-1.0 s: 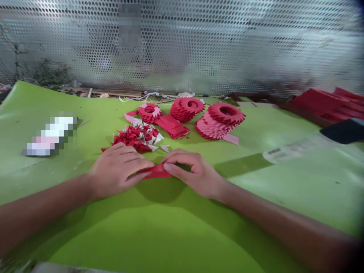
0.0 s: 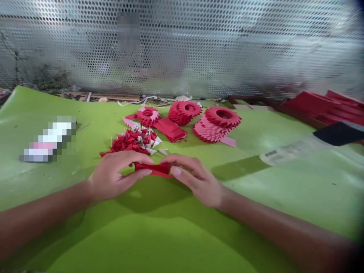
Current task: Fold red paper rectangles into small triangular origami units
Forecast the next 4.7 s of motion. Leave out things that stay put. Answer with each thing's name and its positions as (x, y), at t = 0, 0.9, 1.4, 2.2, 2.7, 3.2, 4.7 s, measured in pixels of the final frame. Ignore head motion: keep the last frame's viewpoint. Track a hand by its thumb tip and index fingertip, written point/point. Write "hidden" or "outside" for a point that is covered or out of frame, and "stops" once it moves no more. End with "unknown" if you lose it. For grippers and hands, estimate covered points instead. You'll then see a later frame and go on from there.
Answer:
left hand: (150, 168)/(154, 165) (154, 168)/(154, 165) (152, 169)/(154, 167) (150, 167)/(153, 167) (151, 168)/(155, 170) (154, 183)/(159, 162) (152, 170)/(146, 176)
right hand: (164, 168)/(158, 172) (158, 173)/(158, 175) (158, 173)/(160, 177) (158, 173)/(161, 179) (154, 178)/(158, 183) (156, 182)/(160, 188) (154, 173)/(161, 181)

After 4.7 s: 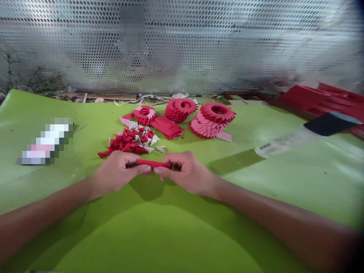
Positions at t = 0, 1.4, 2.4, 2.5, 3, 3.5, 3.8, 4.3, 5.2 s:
red origami paper piece: (154, 165) (153, 164) (154, 165) (154, 164) (146, 151) (156, 172) (153, 189) (153, 192) (151, 178)
left hand: (151, 167)/(145, 174) (150, 164)/(146, 172) (149, 163)/(144, 167) (149, 163)/(144, 168) (143, 153)/(139, 157) (144, 156)/(146, 171) (150, 176)/(143, 185) (149, 178)/(145, 181) (149, 181)/(149, 174)
right hand: (152, 170)/(160, 177) (152, 169)/(160, 175) (151, 172)/(159, 175) (152, 171)/(158, 175) (163, 160)/(162, 160) (162, 174)/(156, 173) (165, 183)/(155, 184) (164, 188)/(152, 191) (155, 181)/(155, 184)

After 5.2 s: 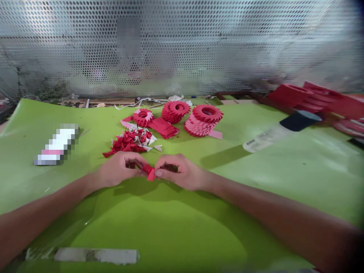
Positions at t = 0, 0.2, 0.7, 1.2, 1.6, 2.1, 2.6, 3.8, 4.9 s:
red origami paper piece: (150, 172) (149, 173) (150, 171) (151, 170) (150, 170) (152, 170) (150, 167) (147, 158) (151, 163)
left hand: (149, 175)/(149, 170) (148, 174)/(148, 171) (146, 171)/(146, 172) (148, 171)/(146, 175) (148, 171)/(147, 171) (149, 167)/(150, 169) (148, 164)/(149, 167) (143, 161)/(147, 161) (148, 162)/(149, 164)
right hand: (153, 174)/(153, 177) (152, 175)/(154, 177) (154, 169)/(155, 173) (154, 169)/(155, 172) (153, 169)/(151, 170) (153, 169)/(152, 170) (154, 166)/(153, 169) (155, 167)/(146, 159) (155, 164)/(155, 165)

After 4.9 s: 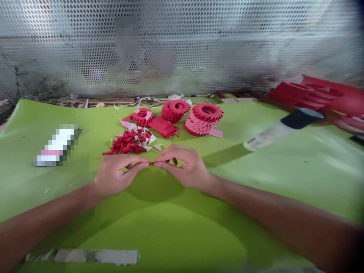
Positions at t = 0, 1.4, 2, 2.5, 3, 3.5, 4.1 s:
left hand: (148, 162)/(149, 164) (149, 161)/(149, 163) (146, 159)/(146, 161) (145, 162)/(150, 168) (150, 164)/(143, 172) (148, 173)/(142, 173) (149, 180)/(153, 174)
right hand: (155, 164)/(155, 165) (155, 160)/(152, 161) (155, 158)/(153, 158) (156, 162)/(154, 164) (155, 167)/(151, 159) (158, 166)/(154, 166) (159, 169)/(158, 171)

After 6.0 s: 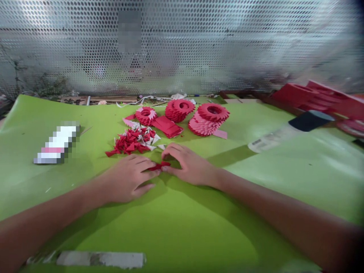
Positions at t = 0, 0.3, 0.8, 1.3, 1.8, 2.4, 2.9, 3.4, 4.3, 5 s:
red origami paper piece: (159, 166) (155, 154) (160, 168) (158, 178) (158, 180) (158, 178) (151, 169) (159, 163) (152, 170) (156, 163)
left hand: (154, 183)/(159, 172) (152, 164)/(146, 175) (159, 172)/(156, 182) (159, 176)/(153, 186) (156, 170)/(148, 185) (156, 170)/(149, 183) (147, 163)/(145, 177) (152, 163)/(151, 173) (151, 170)/(154, 170) (155, 165)/(156, 158)
right hand: (162, 166)/(163, 161) (161, 161)/(164, 162) (161, 163)/(158, 162) (168, 173)/(160, 176) (169, 176)/(162, 175) (157, 172)/(158, 176) (163, 160)/(163, 167) (161, 167)/(161, 170) (162, 180)/(158, 179) (159, 168)/(160, 160)

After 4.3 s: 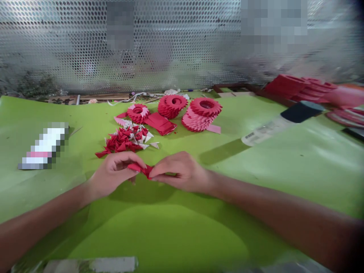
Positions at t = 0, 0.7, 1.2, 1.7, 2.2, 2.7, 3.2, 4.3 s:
red origami paper piece: (142, 170) (147, 161) (152, 162) (148, 166) (149, 169) (150, 174) (145, 172) (144, 174)
left hand: (141, 170)/(145, 169) (145, 164)/(147, 157) (149, 167)/(142, 182) (144, 169)/(138, 181) (149, 176)/(139, 188) (136, 171)/(144, 171) (143, 171)/(138, 177) (146, 175)/(138, 188)
right hand: (153, 180)/(148, 178) (149, 167)/(151, 158) (148, 174)/(144, 157) (147, 167)/(158, 177) (148, 173)/(158, 182) (148, 173)/(155, 181) (150, 177)/(154, 181) (151, 167)/(154, 180)

